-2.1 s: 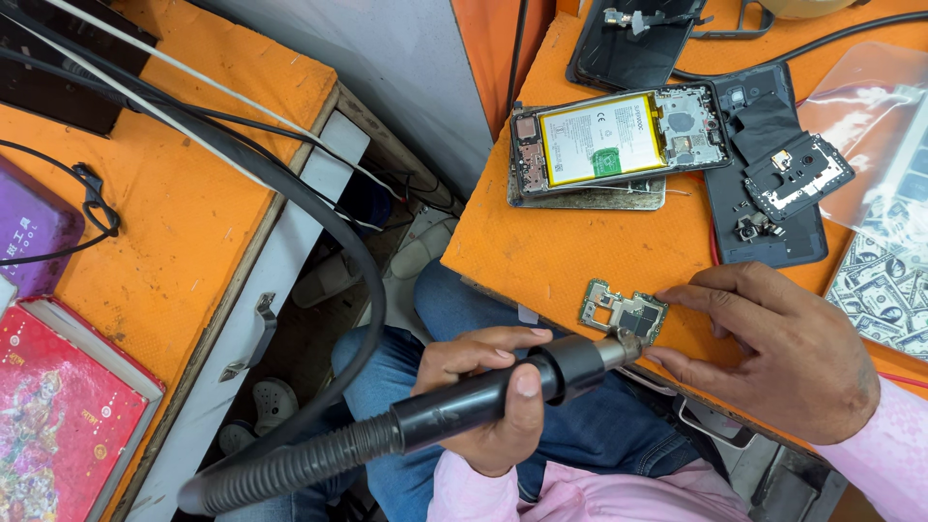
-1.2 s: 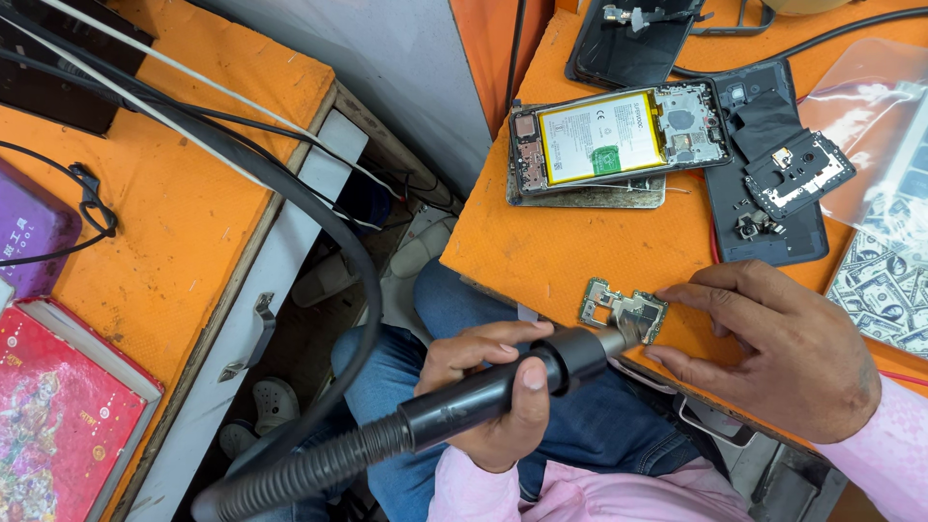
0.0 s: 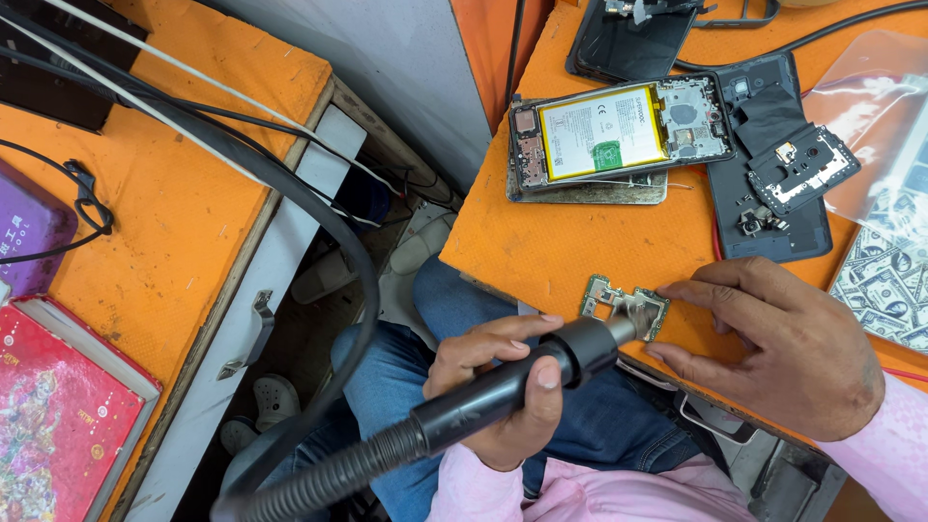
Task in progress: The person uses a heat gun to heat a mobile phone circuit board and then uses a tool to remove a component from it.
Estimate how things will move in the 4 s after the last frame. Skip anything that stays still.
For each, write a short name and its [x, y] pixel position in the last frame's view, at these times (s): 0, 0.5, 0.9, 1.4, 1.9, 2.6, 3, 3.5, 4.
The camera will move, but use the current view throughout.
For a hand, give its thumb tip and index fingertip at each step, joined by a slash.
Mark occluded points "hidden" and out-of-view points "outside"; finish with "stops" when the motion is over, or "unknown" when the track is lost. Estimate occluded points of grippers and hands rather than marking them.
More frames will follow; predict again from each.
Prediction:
left hand: [559, 366]/[510, 344] [562, 364]/[512, 344] [559, 363]/[511, 343] [559, 363]/[511, 345] [559, 364]/[511, 346] [550, 359]/[508, 345] [546, 359]/[502, 344] [541, 360]/[500, 345] [537, 360]/[496, 346]

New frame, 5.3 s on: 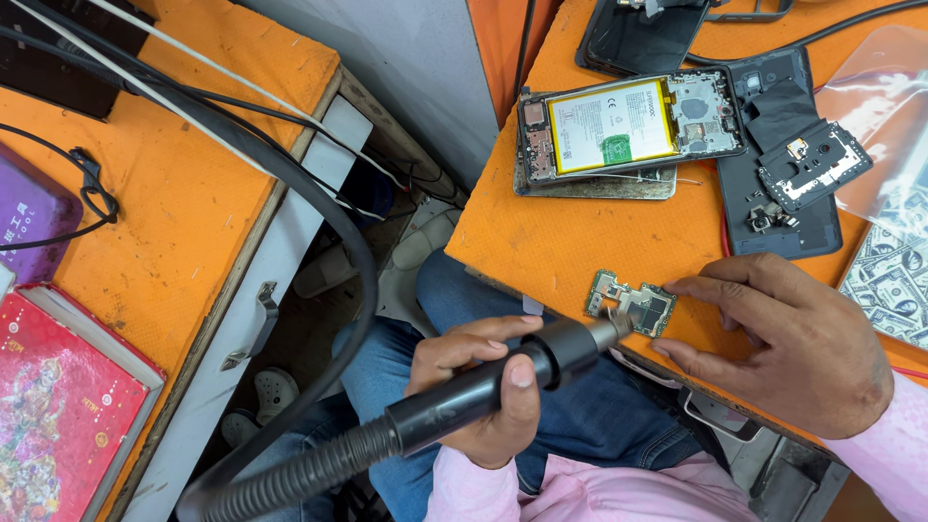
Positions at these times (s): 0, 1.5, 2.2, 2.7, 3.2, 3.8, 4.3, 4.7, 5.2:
black hot air gun with ribbed hose: [493, 386] [479, 378] [485, 380] [491, 382] [496, 381] [503, 382] [508, 383] [504, 378] [511, 381]
left hand: [527, 359]/[485, 345] [510, 350]/[473, 339] [520, 355]/[480, 341] [529, 359]/[486, 344] [534, 360]/[491, 343] [538, 358]/[496, 342] [542, 360]/[499, 342] [546, 360]/[500, 341] [554, 363]/[509, 339]

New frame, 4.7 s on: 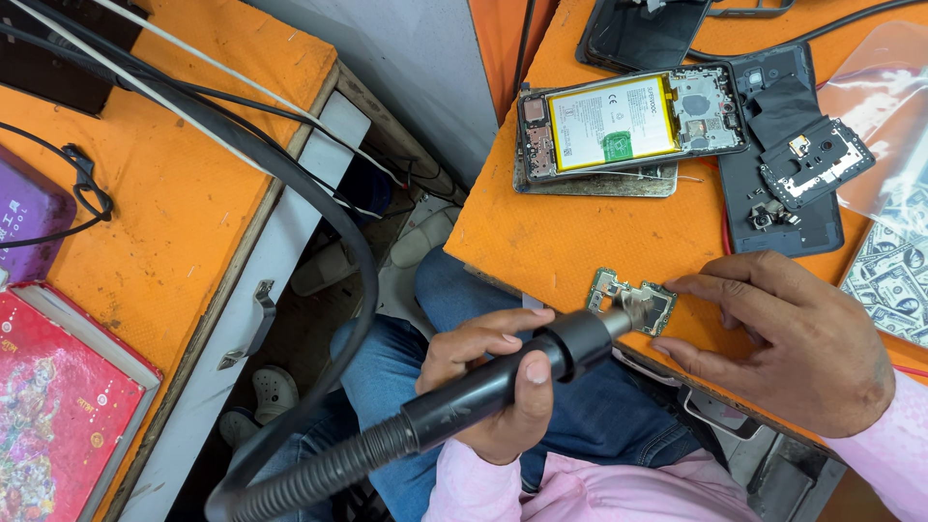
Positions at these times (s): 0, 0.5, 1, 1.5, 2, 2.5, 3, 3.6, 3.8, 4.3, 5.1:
black hot air gun with ribbed hose: [506, 378] [514, 381] [518, 379] [514, 370] [499, 373] [511, 375] [516, 383] [514, 393] [518, 397] [503, 399] [494, 400]
left hand: [549, 360]/[502, 341] [557, 363]/[511, 339] [560, 361]/[519, 337] [563, 351]/[513, 332] [537, 341]/[501, 337] [554, 344]/[517, 337] [561, 351]/[522, 343] [556, 357]/[518, 350] [563, 367]/[518, 357] [539, 362]/[503, 355] [527, 367]/[491, 359]

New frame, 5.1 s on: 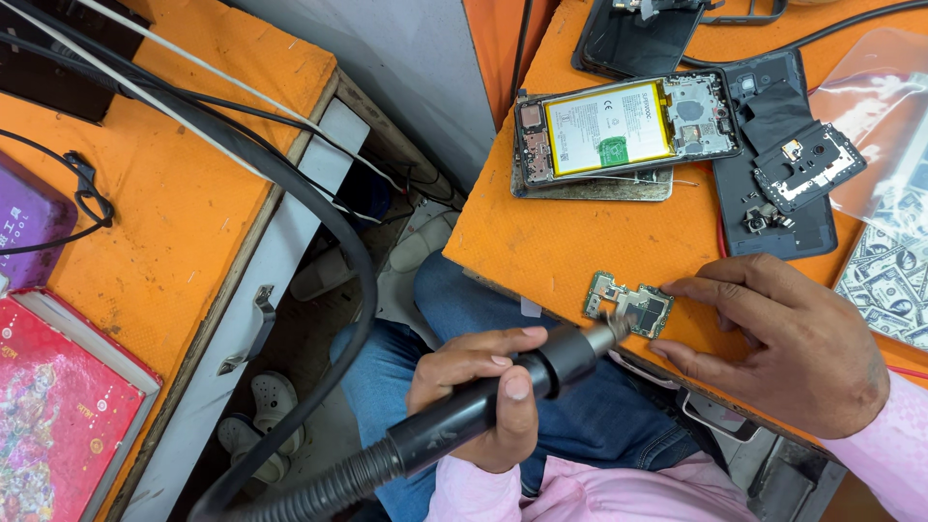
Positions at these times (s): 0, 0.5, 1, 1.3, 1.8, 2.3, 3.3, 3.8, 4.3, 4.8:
black hot air gun with ribbed hose: [492, 400] [494, 402] [497, 398] [493, 392] [504, 396] [506, 396] [518, 396] stops
left hand: [524, 367]/[489, 360] [526, 369]/[491, 360] [531, 370]/[496, 359] [531, 367]/[496, 359] [543, 370]/[507, 361] [544, 368]/[507, 357] [556, 368]/[518, 354] stops

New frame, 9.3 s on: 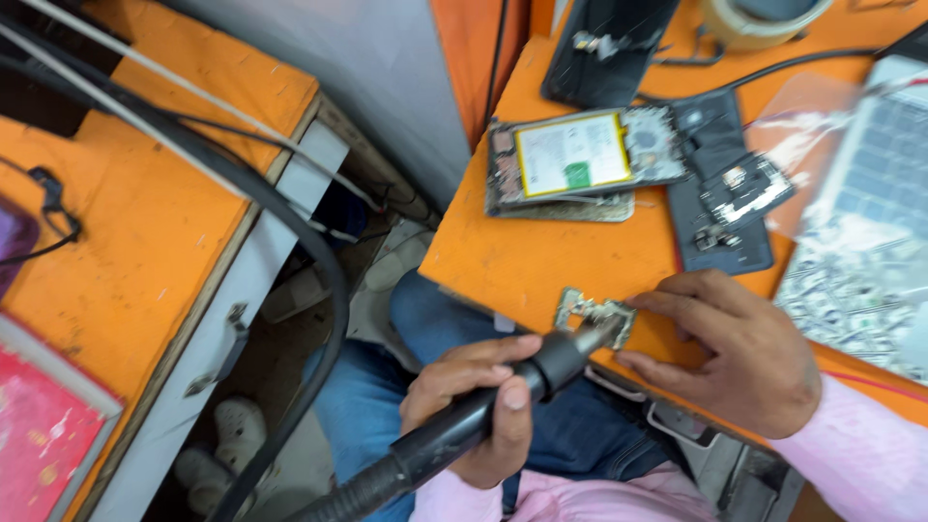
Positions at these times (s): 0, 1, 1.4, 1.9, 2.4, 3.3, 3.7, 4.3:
left hand: [528, 382]/[496, 371] [524, 368]/[501, 366] [526, 370]/[500, 366] [527, 375]/[497, 367] [515, 372]/[489, 364] [506, 374]/[479, 368] [501, 374]/[476, 370] [497, 375]/[472, 370]

